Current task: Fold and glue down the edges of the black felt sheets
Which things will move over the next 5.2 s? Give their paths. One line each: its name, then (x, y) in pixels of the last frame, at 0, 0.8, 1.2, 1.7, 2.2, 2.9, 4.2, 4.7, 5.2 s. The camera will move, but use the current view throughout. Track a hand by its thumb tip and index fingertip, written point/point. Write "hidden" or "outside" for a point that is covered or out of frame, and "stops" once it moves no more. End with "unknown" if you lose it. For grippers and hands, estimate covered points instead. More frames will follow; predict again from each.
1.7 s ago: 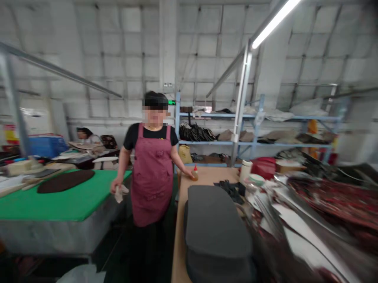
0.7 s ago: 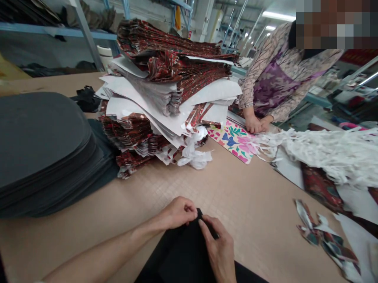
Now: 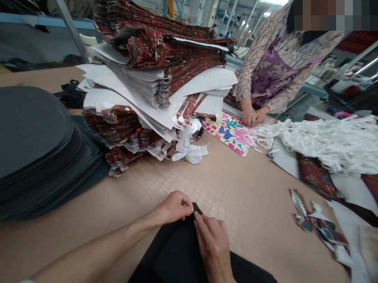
black felt sheet: (177, 255) (193, 278) (196, 282) outside outside outside outside outside outside
left hand: (192, 209)/(191, 214) (190, 207)/(191, 212) (197, 221)/(204, 220) (186, 224)/(202, 216) (223, 276)/(237, 265) outside/(247, 271) (205, 246)/(220, 237) (193, 244)/(199, 253) (185, 242)/(191, 243)
right hand: (202, 226)/(197, 214) (243, 281)/(231, 264) outside/(229, 263) outside/(228, 263) outside/(253, 276) outside outside outside unknown

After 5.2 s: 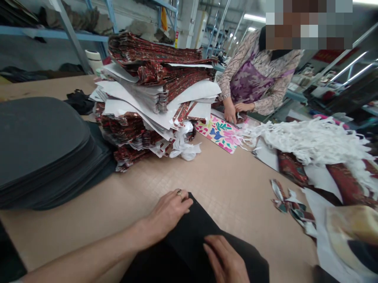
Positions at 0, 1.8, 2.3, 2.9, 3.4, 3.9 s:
black felt sheet: (186, 248) (184, 230) (183, 237) (181, 244) outside outside
left hand: (182, 218)/(187, 219) (187, 200)/(192, 190) unknown

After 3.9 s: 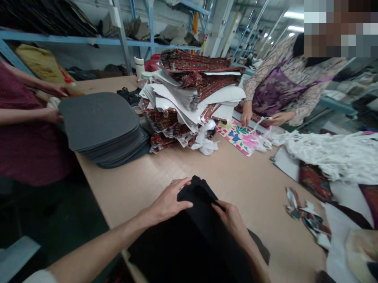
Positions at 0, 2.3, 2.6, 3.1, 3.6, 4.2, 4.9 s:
black felt sheet: (195, 240) (196, 192) (193, 198) (197, 207) (203, 215) (203, 216) (207, 221)
left hand: (190, 205)/(191, 179) (202, 179)/(200, 184) (203, 177)/(201, 182) (203, 178)/(202, 182) (203, 178)/(202, 182) (204, 178)/(207, 178) (203, 195)/(215, 192)

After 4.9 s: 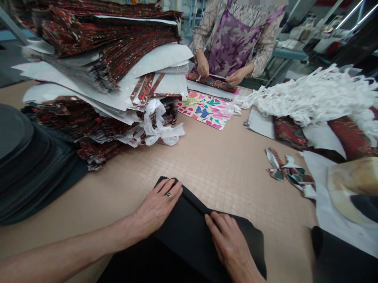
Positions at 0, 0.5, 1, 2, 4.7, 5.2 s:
black felt sheet: (180, 240) (178, 245) (195, 250) (203, 250) (163, 225) (169, 226)
left hand: (171, 204)/(187, 193) (165, 195)/(179, 186) (198, 224)/(211, 219) (206, 230)/(223, 223) (167, 191)/(166, 198) (164, 224)/(166, 214)
right hand: (216, 229)/(204, 217) (216, 229)/(204, 216) (237, 231)/(226, 226) (279, 254)/(263, 233) unknown

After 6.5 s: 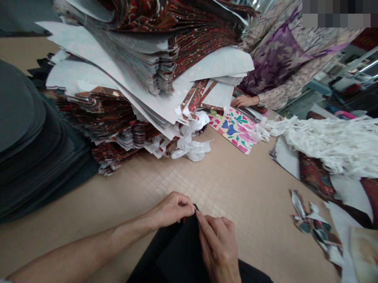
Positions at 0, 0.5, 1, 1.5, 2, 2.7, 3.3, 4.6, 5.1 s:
black felt sheet: (180, 258) (188, 270) outside outside outside outside outside outside outside
left hand: (195, 211)/(193, 218) (191, 208)/(190, 217) (193, 206)/(199, 205) (197, 216)/(202, 217) (185, 232)/(204, 224) (189, 231)/(197, 209) (220, 275)/(237, 272) outside outside
right hand: (205, 226)/(196, 212) (222, 262)/(225, 245) (242, 279)/(234, 268) (244, 282)/(232, 268) outside/(233, 268) outside/(232, 271) outside outside outside

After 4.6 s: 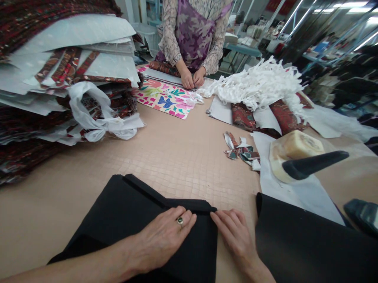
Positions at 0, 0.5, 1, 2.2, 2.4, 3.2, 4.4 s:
black felt sheet: (151, 240) (152, 241) (150, 241) (159, 242) (162, 239) (164, 234) (167, 236)
left hand: (176, 231)/(195, 217) (187, 231)/(203, 214) (181, 223)/(197, 214) (210, 220)/(215, 215) (221, 222)/(222, 219) (225, 224)/(224, 229) (223, 216)/(211, 226)
right hand: (224, 227)/(210, 214) (231, 224)/(219, 213) (235, 234)/(221, 217) (225, 230)/(218, 220) (228, 226)/(219, 221) (231, 225)/(223, 227) (233, 221)/(223, 219)

